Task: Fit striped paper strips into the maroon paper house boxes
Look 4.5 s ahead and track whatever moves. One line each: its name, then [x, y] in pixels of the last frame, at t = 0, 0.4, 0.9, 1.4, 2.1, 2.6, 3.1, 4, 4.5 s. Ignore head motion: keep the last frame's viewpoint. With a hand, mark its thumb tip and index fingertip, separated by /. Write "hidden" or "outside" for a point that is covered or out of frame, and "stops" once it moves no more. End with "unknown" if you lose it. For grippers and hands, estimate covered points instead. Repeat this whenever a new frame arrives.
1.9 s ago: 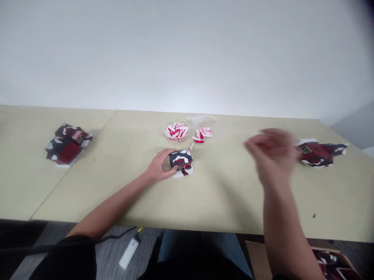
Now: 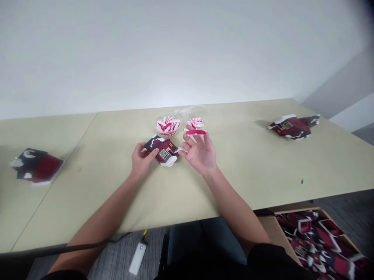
red-and-white striped paper strip: [195, 133] [197, 133] [174, 179] [172, 192] [175, 185] [181, 177] [179, 178] [164, 192] [157, 200]
left hand: [159, 149]/[151, 146] [161, 153]/[153, 146] [161, 151]/[154, 147] [158, 149]/[150, 147] [158, 151]/[151, 148] [158, 151]/[151, 148] [158, 151]/[150, 148] [160, 155]/[150, 142] [164, 158]/[156, 144]
right hand: [204, 130]/[186, 130] [206, 128]/[190, 131] [185, 142]/[185, 144] [176, 194]/[171, 188] [177, 186]/[177, 182] [184, 179]/[185, 178] [178, 182]/[182, 176] [171, 198]/[161, 191] [160, 205]/[156, 192]

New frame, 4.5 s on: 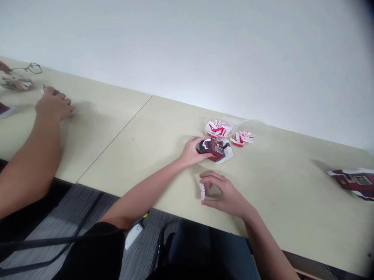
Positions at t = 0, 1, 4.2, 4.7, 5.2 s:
maroon paper house box: [214, 150] [217, 151] [90, 122] stops
maroon paper house box: [355, 183] [355, 183] [355, 183] outside outside
red-and-white striped paper strip: [203, 192] [220, 149] hidden hidden hidden
left hand: [213, 156]/[210, 140] [212, 157]/[213, 140] [212, 162]/[210, 154] [217, 161]/[220, 154] [217, 158]/[220, 148]
right hand: [204, 198]/[202, 184] [218, 155]/[218, 146] unknown

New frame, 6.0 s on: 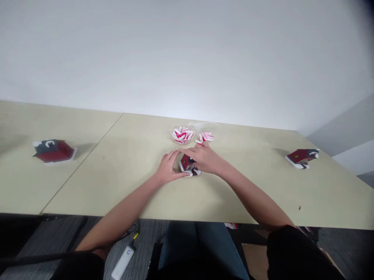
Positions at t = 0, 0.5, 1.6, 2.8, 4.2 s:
maroon paper house box: [189, 163] [177, 156] [184, 154] [195, 159] [196, 160]
left hand: [189, 175]/[182, 153] [180, 160]/[173, 149] [188, 159]/[184, 142] [202, 166]/[195, 147] [204, 167]/[198, 151]

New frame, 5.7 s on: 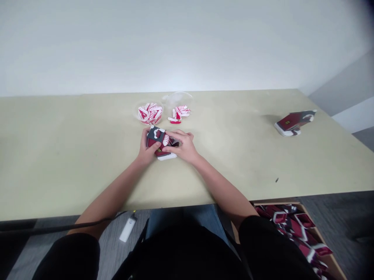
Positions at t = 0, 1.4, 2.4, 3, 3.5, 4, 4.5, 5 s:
maroon paper house box: [160, 142] [3, 156] hidden hidden hidden hidden hidden hidden
maroon paper house box: [295, 123] [295, 123] [295, 123] [290, 124] [219, 138] [145, 139] [143, 136] [143, 136]
left hand: [159, 144]/[154, 131] [22, 146]/outside unknown

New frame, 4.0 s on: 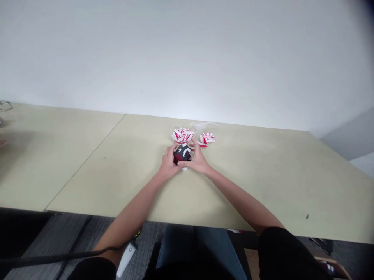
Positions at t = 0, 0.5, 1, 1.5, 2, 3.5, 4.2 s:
red-and-white striped paper strip: hidden hidden [203, 142] [187, 152] [187, 152] [184, 151] [183, 153]
left hand: [188, 165]/[179, 146] [182, 157]/[172, 144] [181, 152]/[170, 142] [184, 154]/[175, 142] [184, 155]/[175, 142] [184, 155]/[177, 144] [185, 157]/[176, 145]
right hand: [180, 161]/[191, 139] [201, 144]/[200, 143] [202, 142]/[202, 142] [192, 154]/[188, 153] [191, 153]/[189, 152] [188, 151]/[187, 153] [190, 154]/[185, 155]

